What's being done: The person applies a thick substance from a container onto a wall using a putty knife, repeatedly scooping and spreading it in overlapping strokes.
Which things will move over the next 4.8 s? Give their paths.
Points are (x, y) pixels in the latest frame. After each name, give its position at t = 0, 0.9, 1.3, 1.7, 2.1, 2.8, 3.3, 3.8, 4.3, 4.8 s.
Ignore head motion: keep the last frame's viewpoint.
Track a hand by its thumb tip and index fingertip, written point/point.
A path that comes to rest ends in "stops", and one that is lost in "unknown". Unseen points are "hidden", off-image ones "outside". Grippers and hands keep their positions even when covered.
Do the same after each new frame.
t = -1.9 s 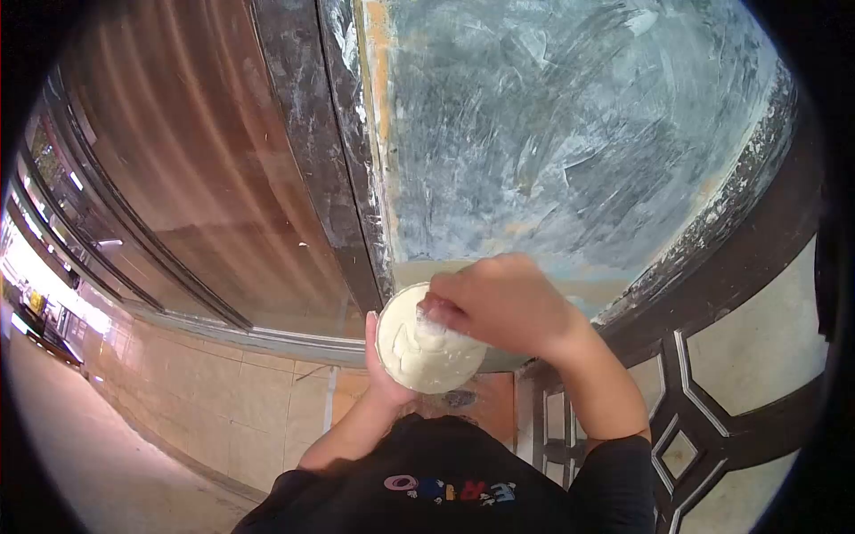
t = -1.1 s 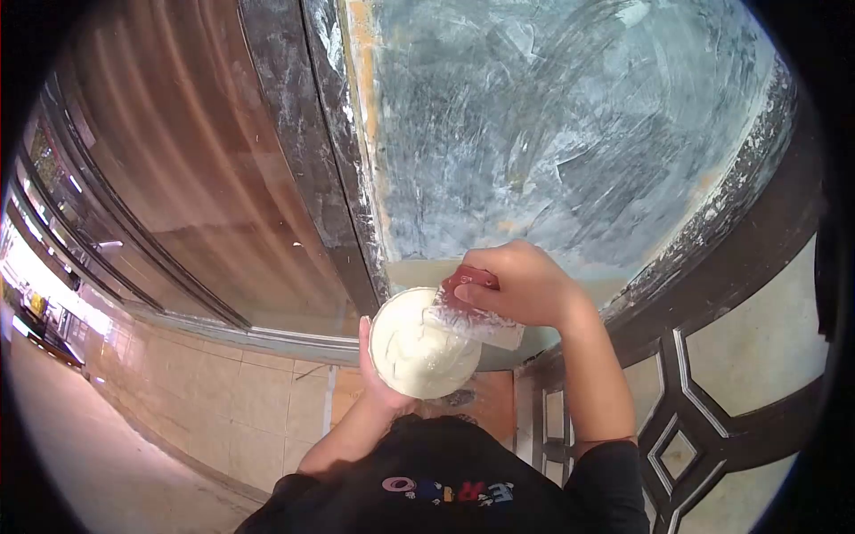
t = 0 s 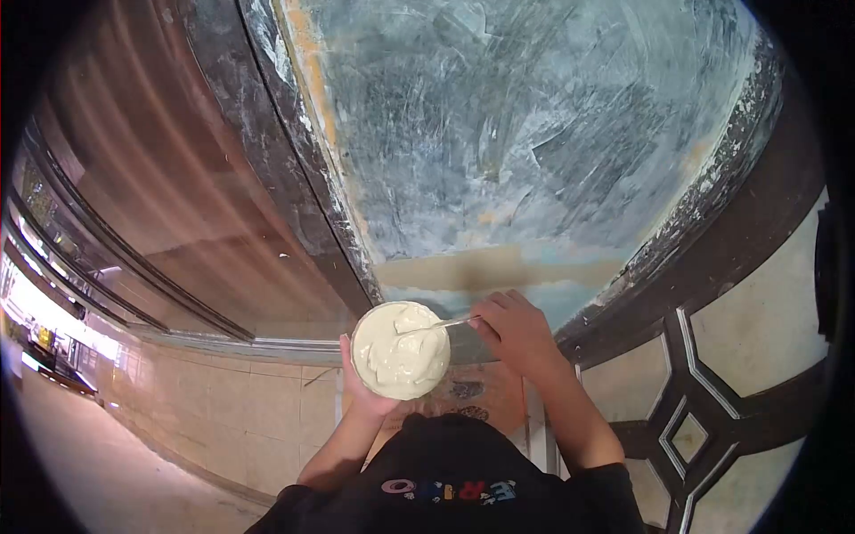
round tub of cream putty: (399, 350) (394, 356) (391, 352) (413, 347) (426, 345) (447, 342) (437, 345) stops
putty knife with red handle: (448, 323) (479, 339) (492, 312) (501, 295) (498, 298) (509, 290) (512, 303) (510, 300) (503, 280) (498, 288)
left hand: (341, 339)/(388, 316) (343, 351)/(376, 329) (338, 336)/(380, 320) (405, 361)/(378, 309) (416, 361)/(396, 313) (430, 348)/(435, 311) (390, 320)/(432, 308) (386, 322)/(429, 310) unknown
right hand: (479, 323)/(478, 316) (490, 333)/(484, 333) (505, 306)/(499, 308) (513, 290)/(508, 292) (509, 293)/(505, 296) (521, 290)/(516, 292) (521, 296)/(516, 298) (522, 296)/(515, 300) (519, 282)/(512, 285) (511, 287)/(506, 289)

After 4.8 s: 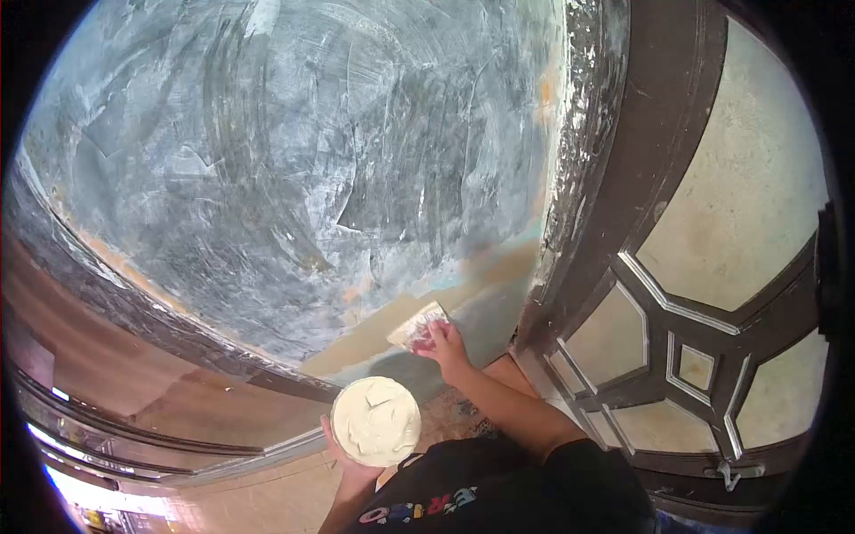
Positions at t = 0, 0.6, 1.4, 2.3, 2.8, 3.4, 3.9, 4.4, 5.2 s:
round tub of cream putty: (375, 422) (377, 422) (377, 426) (404, 432) (425, 439) (436, 434) (428, 440) (397, 447) (388, 456)
putty knife with red handle: (421, 330) (420, 327) (429, 333) (438, 293) (427, 305) (428, 291) (429, 294) (427, 316) (434, 326)
left hand: (323, 420)/(358, 393) (324, 420)/(359, 393) (324, 425)/(360, 398) (348, 439)/(381, 407) (368, 455)/(399, 416) (377, 450)/(410, 410) (370, 453)/(404, 414) (338, 451)/(378, 418) (334, 458)/(373, 429)
right hand: (431, 325)/(431, 326) (431, 322)/(430, 322) (439, 326)/(440, 326) (455, 294)/(450, 290) (446, 297)/(443, 294) (449, 289)/(446, 288) (448, 293)/(446, 292) (448, 304)/(443, 302) (450, 321)/(442, 317)

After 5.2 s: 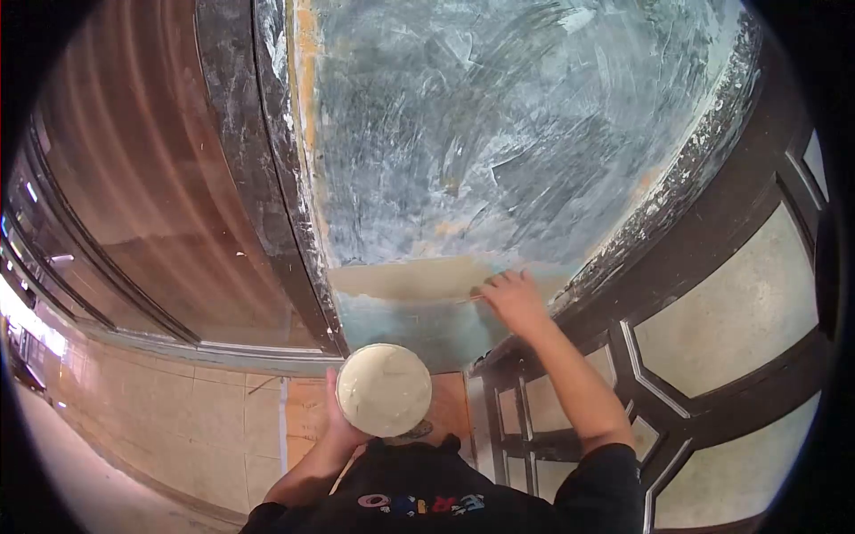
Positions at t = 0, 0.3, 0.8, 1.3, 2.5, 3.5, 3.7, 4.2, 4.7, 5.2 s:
round tub of cream putty: (383, 390) (396, 391) (427, 384) (431, 379) hidden hidden (430, 373) (432, 373) (426, 372) (426, 370)
putty knife with red handle: (474, 296) (515, 262) (484, 347) (514, 328) (502, 348) (518, 281) (516, 277) (510, 275) (520, 258) (494, 281)
left hand: (328, 370)/(380, 359) (337, 375)/(385, 357) (363, 379)/(414, 350) (370, 373)/(416, 343) unknown
right hand: (489, 298)/(486, 292) (528, 275)/(528, 267) (503, 360)/(494, 350) (528, 321)/(523, 298) (506, 349)/(512, 339) (525, 283)/(533, 276) (525, 280)/(533, 273) (519, 274)/(525, 269) (525, 267)/(532, 260) (505, 279)/(512, 272)

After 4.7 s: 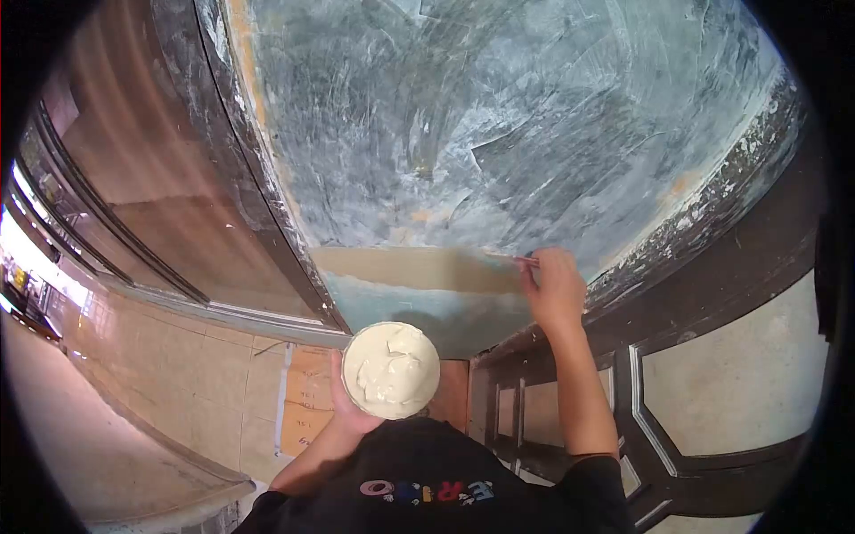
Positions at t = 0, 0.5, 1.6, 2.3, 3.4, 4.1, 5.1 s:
round tub of cream putty: (390, 370) (390, 368) (364, 376) (349, 362) (385, 364) (399, 375) (391, 373)
putty knife with red handle: (516, 259) (484, 281) (434, 286) (373, 347) (442, 350) (517, 274) (499, 279)
left hand: (333, 350)/(384, 335) (331, 347)/(383, 333) (308, 357)/(356, 341) (294, 340)/(348, 329) (325, 346)/(379, 329) (342, 354)/(393, 340) (334, 353)/(386, 340)
right hand: (520, 270)/(528, 263) (498, 280)/(505, 274) (448, 284)/(455, 279) (379, 340)/(379, 305) (468, 358)/(468, 344) (527, 280)/(535, 273) (512, 282)/(519, 274)

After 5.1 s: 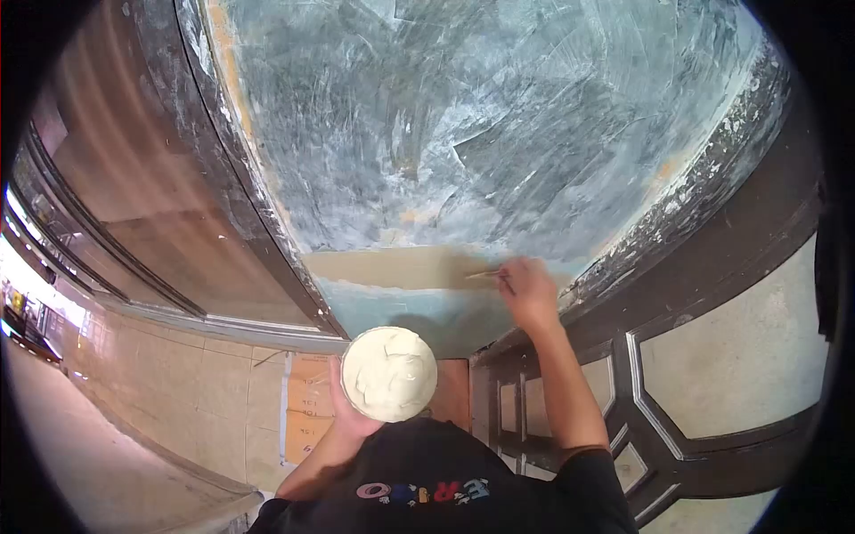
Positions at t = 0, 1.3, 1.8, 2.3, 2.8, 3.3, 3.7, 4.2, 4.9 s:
round tub of cream putty: (389, 374) hidden (322, 381) (309, 382) (302, 381) (319, 382) (352, 389) (397, 397) (434, 395)
putty knife with red handle: (490, 274) (449, 289) (428, 271) (412, 256) (452, 250) (503, 249) (515, 256) (503, 349) (526, 360)
right hand: (504, 276)/(509, 267) (465, 289)/(467, 282) (440, 276)/(441, 271) (422, 265)/(427, 262) (457, 259)/(465, 257) (513, 259)/(521, 256) (527, 264)/(534, 261) (521, 343)/(524, 324) (536, 350)/(529, 320)

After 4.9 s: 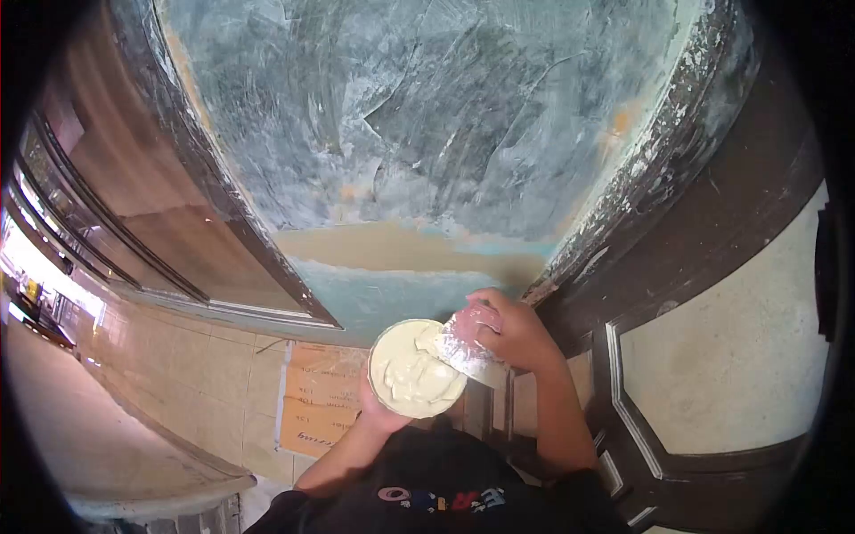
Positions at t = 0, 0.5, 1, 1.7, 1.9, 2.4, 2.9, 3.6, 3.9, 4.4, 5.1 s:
round tub of cream putty: (375, 371) (402, 371) (359, 341) (354, 334) (355, 336) (356, 333) (357, 330) (351, 335) (346, 333) (343, 339) (341, 345)
putty knife with red handle: (469, 342) (455, 339) (425, 327) (435, 290) (464, 266) (452, 253) (456, 233) (430, 242) (416, 250) (419, 258) (430, 207)
right hand: (480, 331)/(474, 298) (465, 330)/(462, 301) (452, 330)/(450, 321) (442, 296)/(453, 290) (466, 273)/(477, 269) (466, 253)/(471, 245) (464, 240)/(469, 233) (442, 247)/(445, 242) (433, 251)/(435, 245) (430, 258)/(431, 254) (445, 223)/(445, 215)

